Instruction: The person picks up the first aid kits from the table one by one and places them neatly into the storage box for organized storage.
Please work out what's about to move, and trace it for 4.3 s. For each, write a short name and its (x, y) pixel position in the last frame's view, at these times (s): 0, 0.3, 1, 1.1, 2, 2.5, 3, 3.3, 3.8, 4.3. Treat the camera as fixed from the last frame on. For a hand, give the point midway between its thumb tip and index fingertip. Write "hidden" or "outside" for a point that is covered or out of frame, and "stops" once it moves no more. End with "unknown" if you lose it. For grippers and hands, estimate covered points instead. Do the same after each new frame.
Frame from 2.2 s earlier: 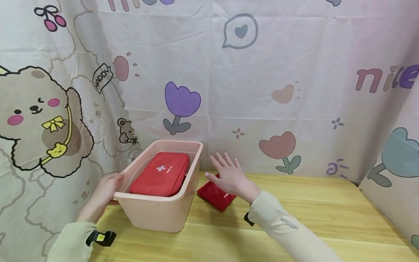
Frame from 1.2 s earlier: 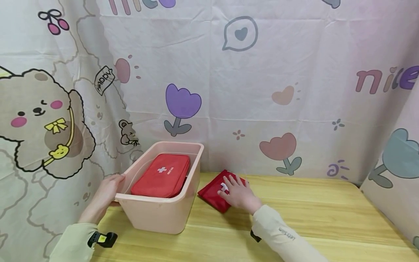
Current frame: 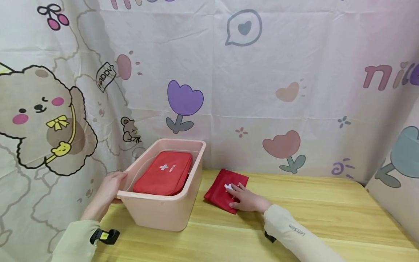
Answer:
flat red first aid pouch: (227, 191) (228, 192) (229, 192) (229, 192) (227, 191) (231, 191) (232, 190) (232, 189) (231, 185) (232, 179)
right hand: (224, 200) (228, 202) (230, 184) (229, 185) (226, 187) (229, 188) (233, 186) (233, 184) (233, 180) (235, 175)

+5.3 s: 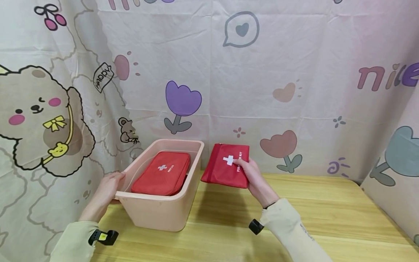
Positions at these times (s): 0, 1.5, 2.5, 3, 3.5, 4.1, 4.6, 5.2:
flat red first aid pouch: (227, 165) (214, 147) (196, 151) (187, 154) (179, 157) (170, 156) (165, 155) (161, 163)
right hand: (232, 159) (220, 140) (201, 144) (192, 148) (183, 150) (175, 149) (169, 148) (164, 157)

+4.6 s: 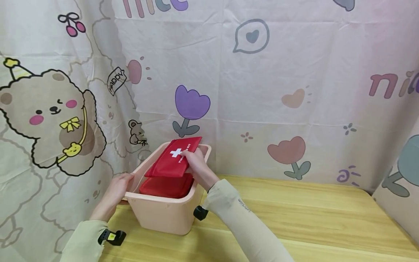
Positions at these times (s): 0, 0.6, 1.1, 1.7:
flat red first aid pouch: (174, 157) (169, 165) (171, 171) (171, 172)
right hand: (178, 150) (173, 159) (179, 164) unknown

